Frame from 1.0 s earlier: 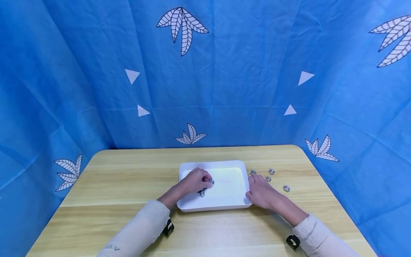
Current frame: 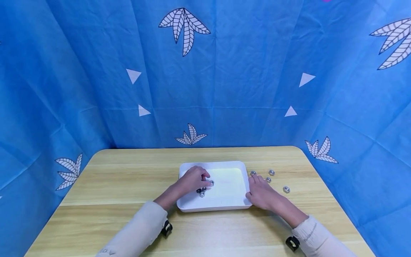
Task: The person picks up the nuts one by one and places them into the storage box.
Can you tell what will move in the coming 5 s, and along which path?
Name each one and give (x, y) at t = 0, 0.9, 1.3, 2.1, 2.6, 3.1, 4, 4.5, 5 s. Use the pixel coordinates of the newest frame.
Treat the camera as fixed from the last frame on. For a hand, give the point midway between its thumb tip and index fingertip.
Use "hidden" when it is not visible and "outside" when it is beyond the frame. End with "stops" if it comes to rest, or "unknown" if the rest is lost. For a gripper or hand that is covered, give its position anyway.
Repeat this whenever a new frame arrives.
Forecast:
left hand: (208, 182) (188, 178) (183, 177) (177, 176) (177, 181) stops
right hand: (246, 185) (246, 184) (246, 183) (246, 184) (247, 184) (247, 183) (254, 177) (254, 175) (252, 173)

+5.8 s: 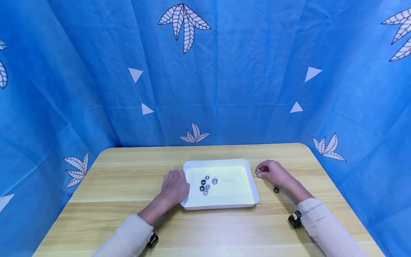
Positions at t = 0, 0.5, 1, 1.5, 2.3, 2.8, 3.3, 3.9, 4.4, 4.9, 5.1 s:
silver hex nut: (258, 171) (258, 171) (258, 171) (258, 169) (246, 162) (236, 165) (230, 167) (226, 172) (224, 175) stops
right hand: (255, 173) (255, 174) (255, 174) (255, 171) (245, 165) (235, 168) (228, 170) (224, 175) (223, 177) stops

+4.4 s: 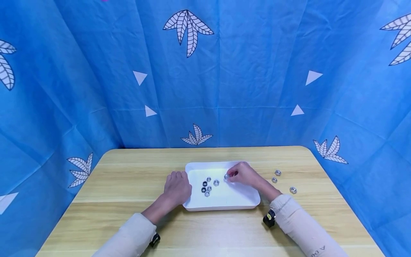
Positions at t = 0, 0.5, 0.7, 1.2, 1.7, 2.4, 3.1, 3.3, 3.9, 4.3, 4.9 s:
right hand: (225, 179) (224, 181) (225, 182) (225, 182) (228, 176) (238, 167) (253, 168) (256, 170) (266, 181) (270, 187) (275, 195)

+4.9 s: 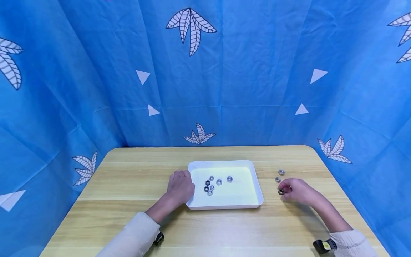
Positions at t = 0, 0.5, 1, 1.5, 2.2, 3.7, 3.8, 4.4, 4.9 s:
black hex nut: (281, 192) (280, 192) (281, 191) (276, 187) (267, 179) (245, 173) (244, 175) (237, 180) (234, 185)
right hand: (278, 194) (279, 195) (279, 195) (275, 191) (265, 181) (243, 176) (242, 177) (235, 182) (231, 187)

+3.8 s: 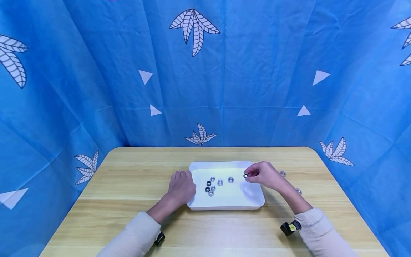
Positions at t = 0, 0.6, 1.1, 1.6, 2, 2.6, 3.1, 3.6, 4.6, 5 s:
black hex nut: (245, 176) (238, 181) (235, 186) (233, 188) stops
right hand: (243, 178) (236, 183) (233, 188) (232, 191) (231, 193) (231, 193) (234, 185) (241, 179) (258, 174) (265, 173)

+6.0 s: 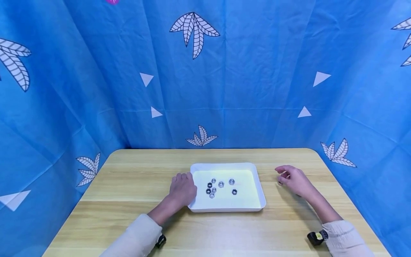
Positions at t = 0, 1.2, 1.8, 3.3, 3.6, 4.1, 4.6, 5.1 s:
silver hex nut: hidden (284, 175) (284, 175) (285, 172) (282, 170) (277, 169) (271, 167) (263, 165)
right hand: (275, 174) (281, 176) (282, 177) (282, 175) (281, 173) (275, 171) (268, 169) (261, 168)

